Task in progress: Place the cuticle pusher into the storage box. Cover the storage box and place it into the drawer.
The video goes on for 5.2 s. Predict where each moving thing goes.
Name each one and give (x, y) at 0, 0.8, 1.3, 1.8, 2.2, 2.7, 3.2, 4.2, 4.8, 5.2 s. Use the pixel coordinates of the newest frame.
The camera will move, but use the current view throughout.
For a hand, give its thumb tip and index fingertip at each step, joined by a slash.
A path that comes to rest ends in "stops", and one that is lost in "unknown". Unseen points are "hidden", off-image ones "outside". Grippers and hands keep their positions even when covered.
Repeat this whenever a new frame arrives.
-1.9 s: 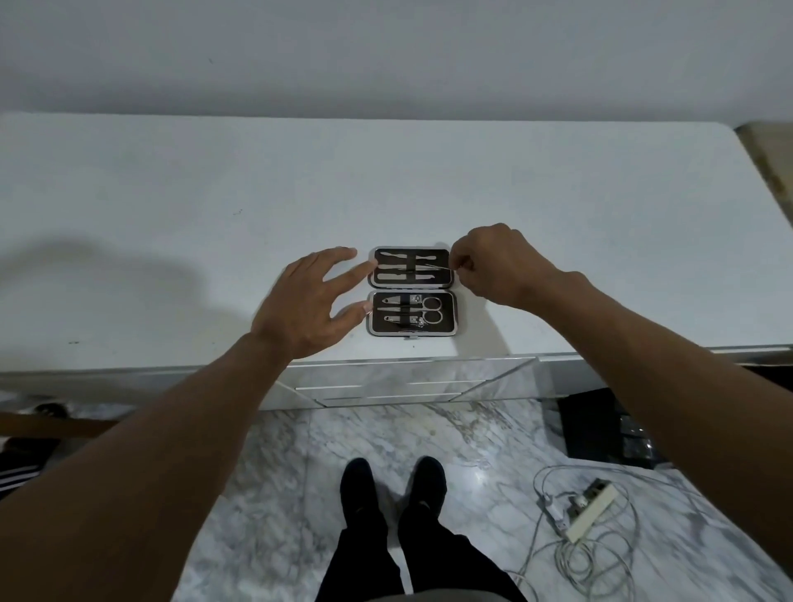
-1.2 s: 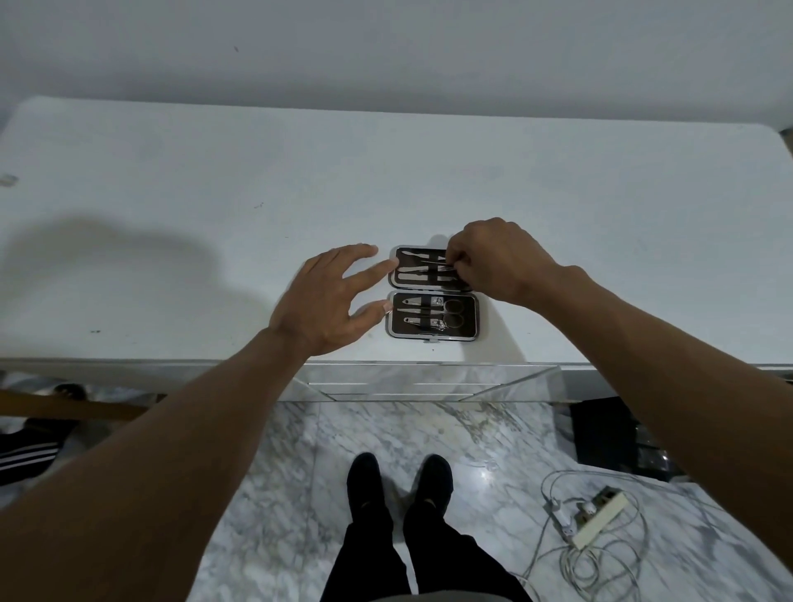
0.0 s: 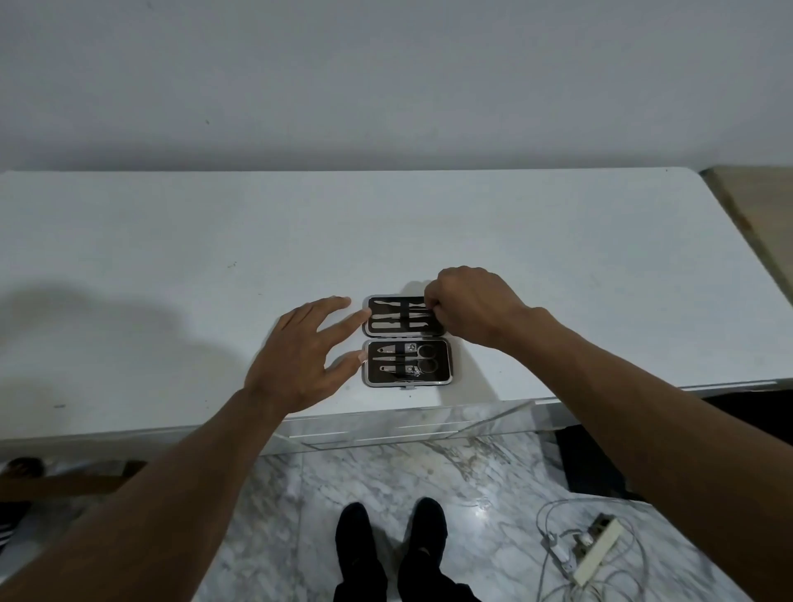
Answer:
left hand: (358, 351)/(361, 312) (358, 350)/(362, 311) (360, 352)/(361, 313) (367, 341)/(362, 303) (346, 338)/(359, 302) (360, 351)/(355, 307) (361, 343)/(360, 297) (366, 364)/(361, 338) (364, 357)/(362, 351) (360, 358)/(359, 350)
right hand: (445, 300)/(436, 304) (418, 298)/(409, 289) (438, 322)/(440, 307) (451, 342)/(449, 344) (453, 351)/(452, 348) (450, 350)/(432, 316) (453, 340)/(434, 302) (430, 358)/(433, 333) (430, 356)/(432, 360) (429, 357)/(433, 359)

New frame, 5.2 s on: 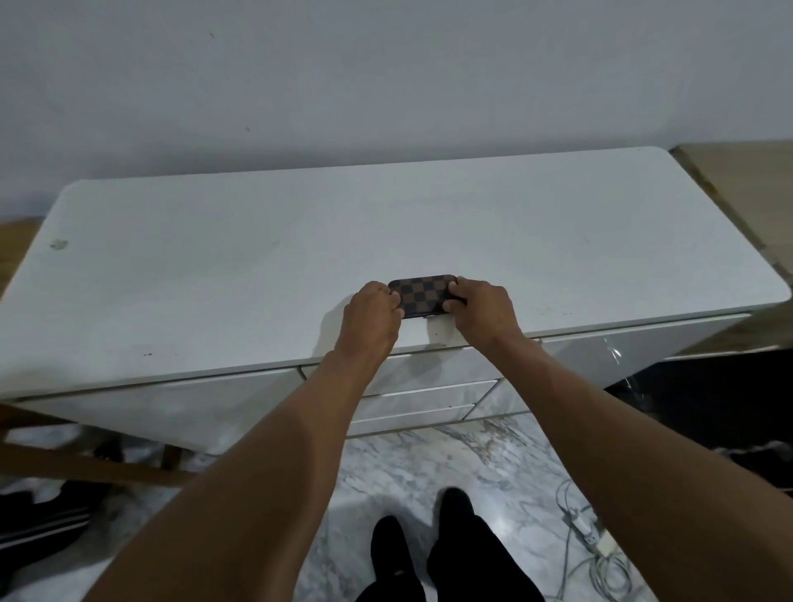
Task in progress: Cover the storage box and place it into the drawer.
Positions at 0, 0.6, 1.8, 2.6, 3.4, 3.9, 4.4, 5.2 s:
brown checkered manicure case: (424, 297) (425, 294) (425, 294) (425, 294) (427, 304) (416, 296) (433, 333) (419, 429)
white drawer: (418, 370) (423, 370) (426, 382) (438, 442) (434, 447) stops
left hand: (393, 303)/(391, 300) (404, 373)/(408, 356) (412, 436)/(388, 390) (435, 574)/(404, 514) (376, 335)/(357, 304) (366, 313)/(353, 287) (369, 320)/(353, 289) (371, 327)/(351, 296)
right hand: (451, 300)/(453, 303) (469, 365)/(466, 341) (450, 414)/(456, 381) (478, 559)/(486, 497) (430, 329)/(436, 306) (408, 321)/(411, 282) (425, 353)/(432, 320) (418, 437)/(422, 398)

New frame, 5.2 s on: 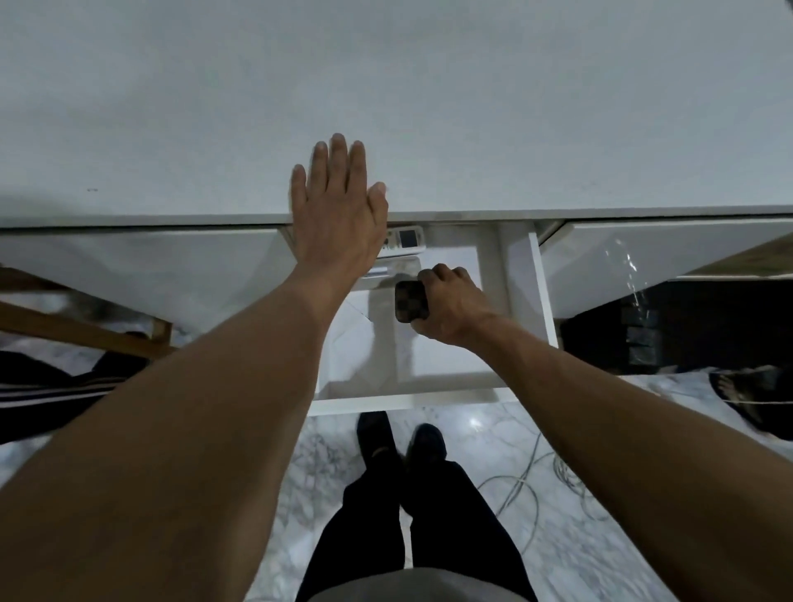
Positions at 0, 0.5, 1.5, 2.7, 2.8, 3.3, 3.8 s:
brown checkered manicure case: (423, 300) (408, 294) outside outside outside outside hidden
white drawer: (428, 329) (428, 329) (428, 329) (437, 304) (436, 290) (428, 269) (426, 252)
left hand: (373, 183)/(350, 144) (371, 185)/(350, 145) (416, 327)/(392, 277) (423, 397)/(395, 340) (420, 377)/(394, 320) (409, 300)/(387, 246) (410, 273)/(383, 224)
right hand: (416, 321)/(423, 283) (406, 323)/(418, 281) (456, 329)/(466, 300) (481, 399)/(491, 333) (475, 380)/(487, 314) (468, 308)/(477, 242) (462, 290)/(473, 222)

